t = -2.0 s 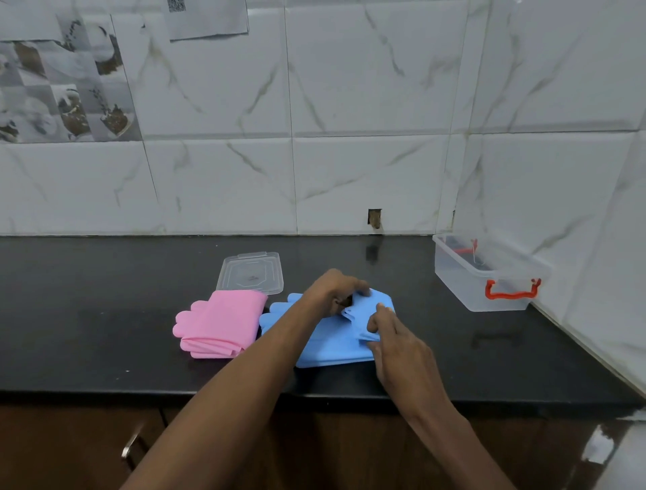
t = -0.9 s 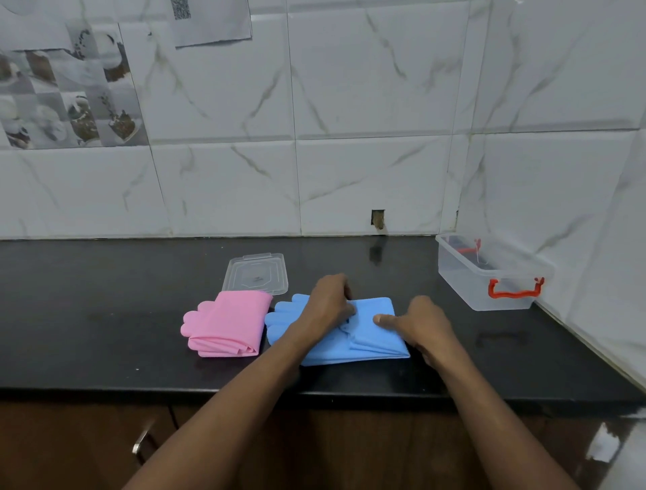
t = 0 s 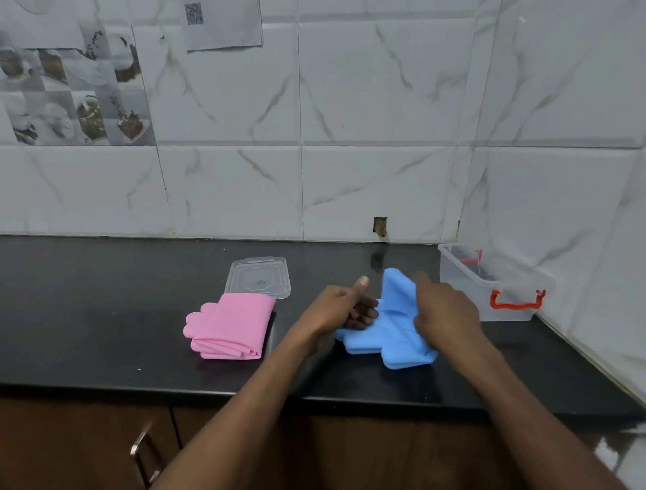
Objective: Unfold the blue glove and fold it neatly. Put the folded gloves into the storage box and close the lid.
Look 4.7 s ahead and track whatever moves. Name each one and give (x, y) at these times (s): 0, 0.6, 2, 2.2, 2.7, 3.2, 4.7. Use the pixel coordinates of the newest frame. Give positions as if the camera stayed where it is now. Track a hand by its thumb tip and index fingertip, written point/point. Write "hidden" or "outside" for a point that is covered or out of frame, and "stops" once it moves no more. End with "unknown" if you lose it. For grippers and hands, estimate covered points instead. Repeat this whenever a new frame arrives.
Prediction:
blue rubber gloves: (394, 325) (374, 324) (361, 308) (331, 311) (227, 302) (231, 304) (224, 295)
left hand: (368, 278)/(376, 309) (375, 305)/(369, 305) (340, 278)/(361, 284) (331, 311)/(329, 294) (223, 304)/(227, 302) (230, 310)/(223, 308) (291, 290)/(293, 287)
right hand: (423, 311)/(419, 287) (394, 349)/(380, 312) (360, 297)/(365, 292) (331, 300)/(340, 293) (348, 325)/(358, 310) (350, 326)/(356, 312) (457, 282)/(471, 260)

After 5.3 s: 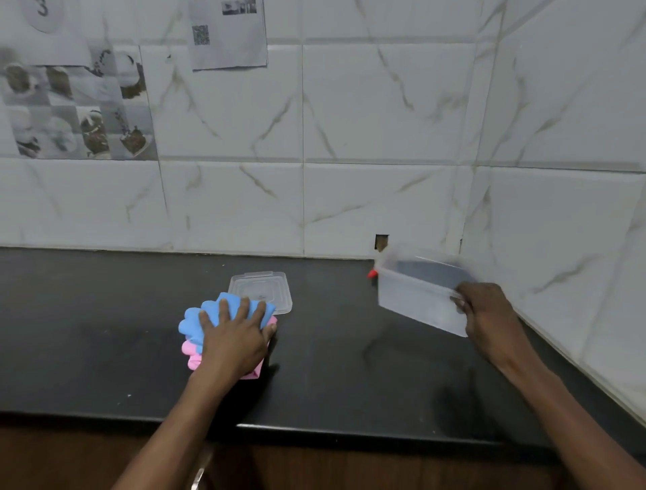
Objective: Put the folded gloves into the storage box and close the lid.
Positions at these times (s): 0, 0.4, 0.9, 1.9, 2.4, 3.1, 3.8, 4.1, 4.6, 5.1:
blue rubber gloves: (214, 318) (214, 318) (214, 318) (216, 326) (249, 257) (393, 281) (382, 270) (387, 267) (381, 327) (386, 343)
clear storage box with red latches: (424, 292) (379, 325) (385, 339) stops
left hand: (270, 321)/(262, 303) (323, 306)/(325, 283) (320, 305)/(316, 278) (265, 315)/(258, 312) (234, 260)/(240, 252) (361, 282)/(377, 273) (336, 253)/(348, 255) (362, 252)/(356, 252) (356, 311)/(356, 317) (361, 319)/(361, 312)
right hand: (470, 308)/(462, 312) (419, 336)/(413, 337) (404, 340)/(407, 313) (471, 344)/(461, 345) (479, 330)/(470, 329) (373, 266)/(361, 277) (391, 261)/(385, 255) (399, 261)/(402, 262) (401, 319)/(402, 320) (404, 320)/(407, 313)

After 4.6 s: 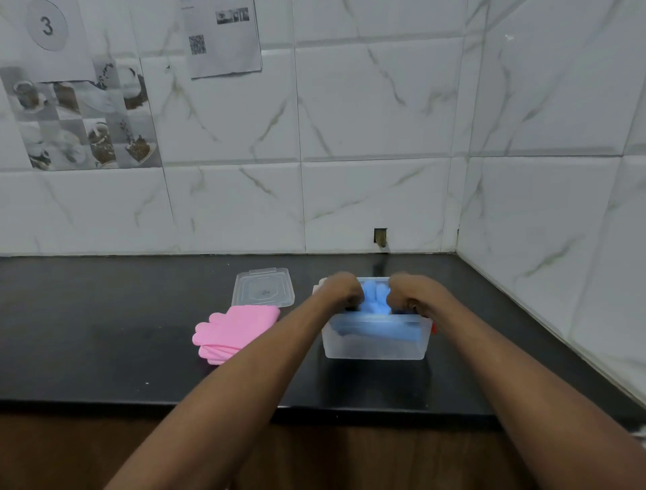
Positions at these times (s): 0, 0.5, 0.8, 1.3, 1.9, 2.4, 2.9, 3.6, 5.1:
blue rubber gloves: (374, 311) (380, 326) (377, 333) (372, 342) stops
pink rubber gloves: (234, 332) (234, 332) (234, 332) (234, 332) (215, 333) (206, 279) (356, 253) (383, 312) (371, 314)
left hand: (353, 300)/(353, 306) (358, 307)/(358, 301) (358, 327)/(354, 321) (249, 285)/(238, 286) (228, 338)/(189, 320) (218, 298)/(240, 310) (333, 255)/(325, 235) (355, 303)/(351, 304) (304, 280)/(319, 272)
right hand: (396, 305)/(398, 307) (399, 306)/(401, 300) (392, 336)/(394, 323) (385, 288)/(388, 292) (246, 321)/(257, 318) (251, 280)/(259, 270) (375, 249)/(379, 247) (397, 309)/(400, 309) (405, 271)/(398, 271)

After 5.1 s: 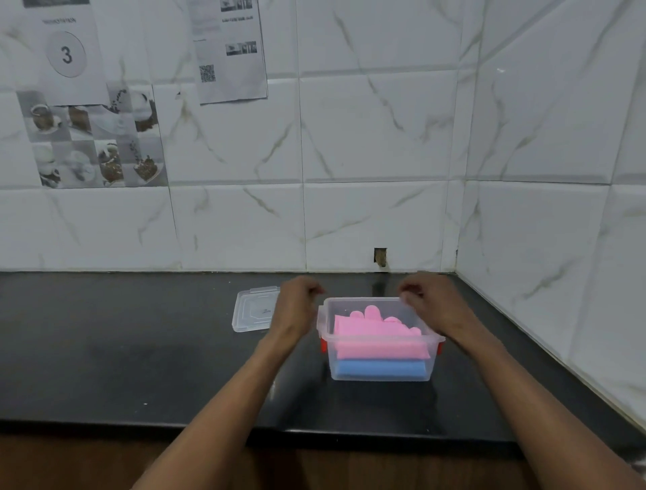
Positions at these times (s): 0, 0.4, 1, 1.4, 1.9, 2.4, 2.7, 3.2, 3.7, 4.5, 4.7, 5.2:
clear plastic lid: (257, 308) (264, 306) (262, 307) (323, 246) (376, 244) (363, 308) (366, 317) stops
left hand: (305, 300)/(320, 291) (263, 332)/(266, 330) (255, 333)/(267, 322) (286, 264)/(293, 259) (322, 243)/(315, 231) (299, 303)/(301, 303) (305, 305)/(302, 304) (313, 305)/(317, 291) (310, 308)/(316, 293) (398, 304)/(375, 289) stops
right hand: (405, 292)/(398, 292) (430, 309)/(413, 308) (419, 319)/(400, 325) (431, 314)/(417, 297) (432, 248)/(434, 234) (413, 295)/(422, 311) (424, 306)/(428, 317) (417, 306)/(412, 300) (413, 305)/(409, 294) (425, 304)/(413, 333) (419, 311)/(413, 337) (411, 303)/(418, 324)

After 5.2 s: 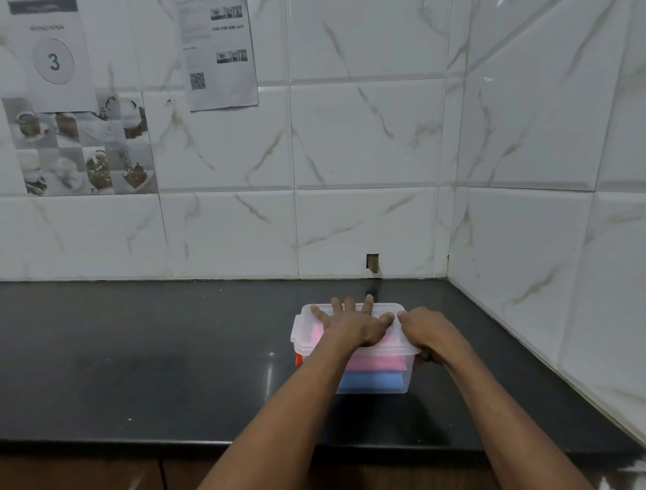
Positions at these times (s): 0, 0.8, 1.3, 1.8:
left hand: (389, 313)/(367, 294) (294, 298)/(276, 307) (313, 326)/(312, 329) (305, 326)/(309, 327)
right hand: (402, 311)/(410, 332) (336, 305)/(338, 300) (325, 318)/(331, 300) (324, 319)/(331, 300)

